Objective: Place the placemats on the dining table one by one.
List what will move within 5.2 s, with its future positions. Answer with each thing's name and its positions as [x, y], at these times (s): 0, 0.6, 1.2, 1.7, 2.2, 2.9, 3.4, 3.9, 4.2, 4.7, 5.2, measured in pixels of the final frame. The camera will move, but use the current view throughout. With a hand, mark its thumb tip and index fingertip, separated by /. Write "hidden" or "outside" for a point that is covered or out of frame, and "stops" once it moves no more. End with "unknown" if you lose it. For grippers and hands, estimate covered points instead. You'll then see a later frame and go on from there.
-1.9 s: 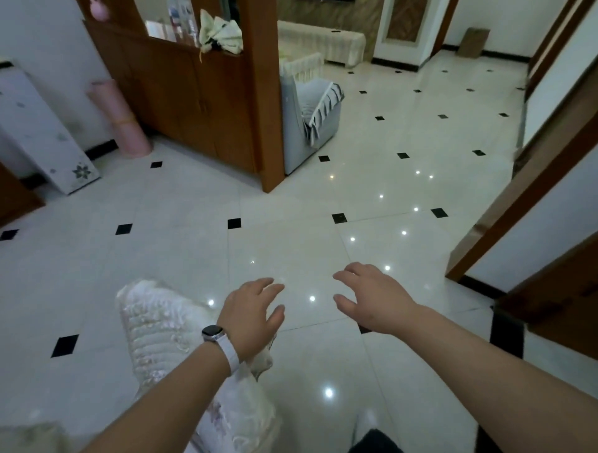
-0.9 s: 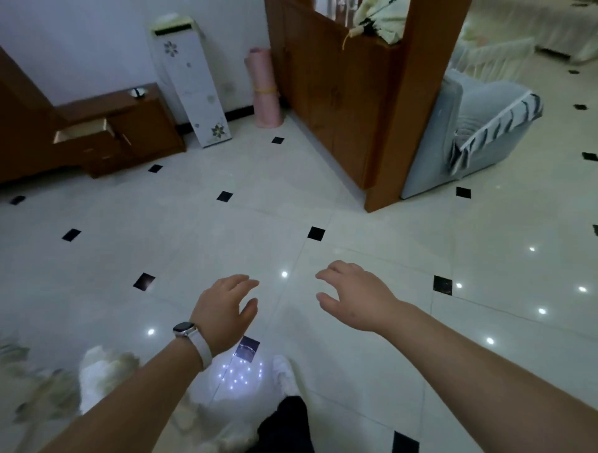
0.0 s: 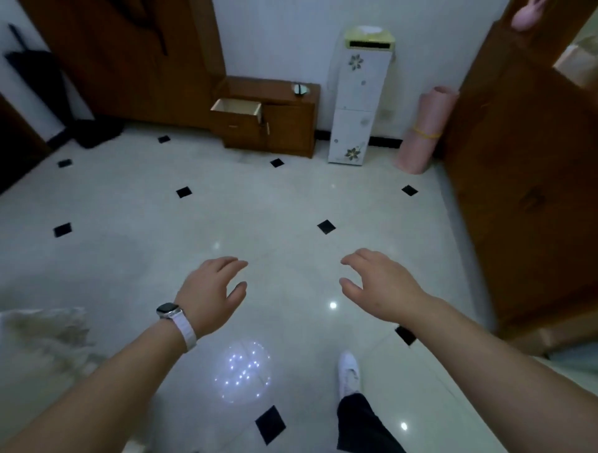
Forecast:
left hand: [243, 284]/[242, 270] [210, 217]/[197, 214] [103, 207]/[93, 207] [5, 212]/outside outside outside outside outside outside outside outside
right hand: [341, 275]/[341, 255] [281, 181]/[273, 171] [162, 171]/[153, 163] [38, 171]/[43, 172] outside outside outside outside outside outside outside

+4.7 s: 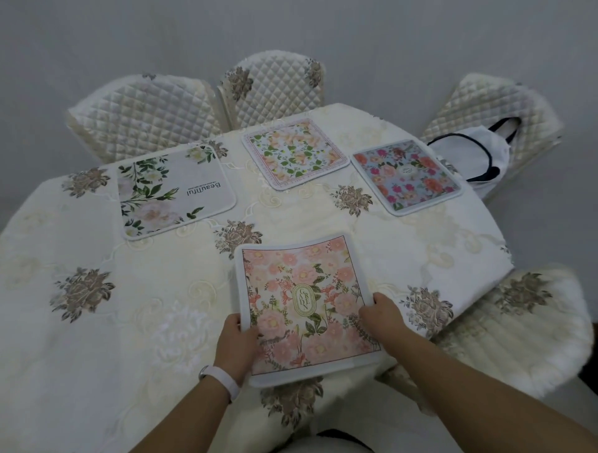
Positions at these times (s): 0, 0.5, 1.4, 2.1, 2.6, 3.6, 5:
pink floral placemat: [305, 305] [339, 288] [388, 279] [384, 282] [385, 276] stops
left hand: [257, 326]/[254, 319] [297, 315]/[295, 305] [360, 315]/[353, 312] [368, 268]/[352, 253] [347, 243]/[331, 229] [398, 293]/[379, 273] [409, 308]/[384, 295]
right hand: [367, 312]/[362, 309] [407, 296]/[408, 297] [443, 268]/[437, 263] [373, 272]/[359, 252] [353, 242]/[344, 224] [402, 296]/[386, 274] [452, 273]/[440, 258]

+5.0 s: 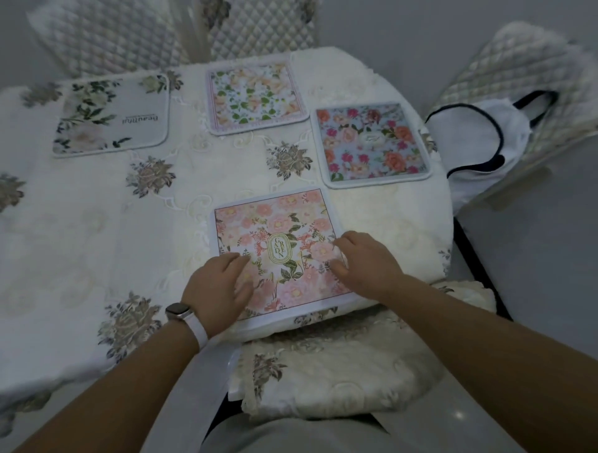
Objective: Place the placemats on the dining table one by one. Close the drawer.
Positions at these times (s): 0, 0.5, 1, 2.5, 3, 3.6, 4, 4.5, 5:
left hand: [249, 282]/[244, 264] [262, 275]/[266, 253] [273, 339]/[295, 312] unknown
right hand: [333, 260]/[335, 242] [340, 277]/[352, 251] [336, 395]/[369, 364] unknown

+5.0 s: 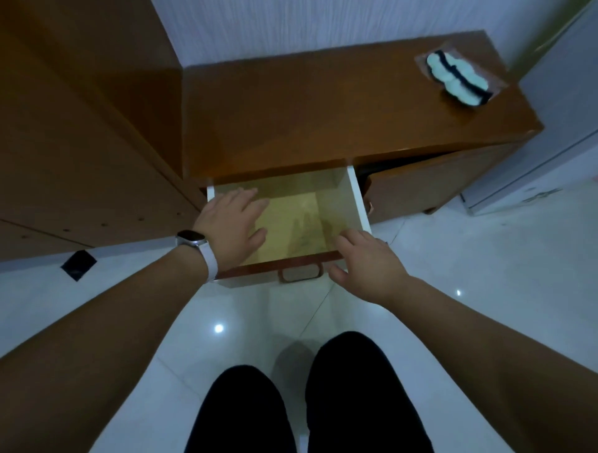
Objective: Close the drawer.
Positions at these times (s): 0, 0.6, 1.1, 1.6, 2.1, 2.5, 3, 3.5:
wooden drawer with metal handle: [290, 224] [290, 224] [291, 232] [288, 216] [284, 203] [283, 195] stops
left hand: [262, 231]/[261, 203] [267, 204]/[262, 169] [270, 199]/[261, 164] [268, 200]/[261, 162] [261, 205]/[256, 166] [254, 193]/[255, 167] [255, 192]/[256, 167] [254, 202]/[254, 170]
right hand: [332, 265]/[336, 249] [316, 267]/[325, 241] [314, 263]/[325, 235] [305, 228]/[314, 191] [300, 199]/[315, 159] [297, 183]/[312, 150] [297, 179]/[311, 147] [303, 191]/[309, 164]

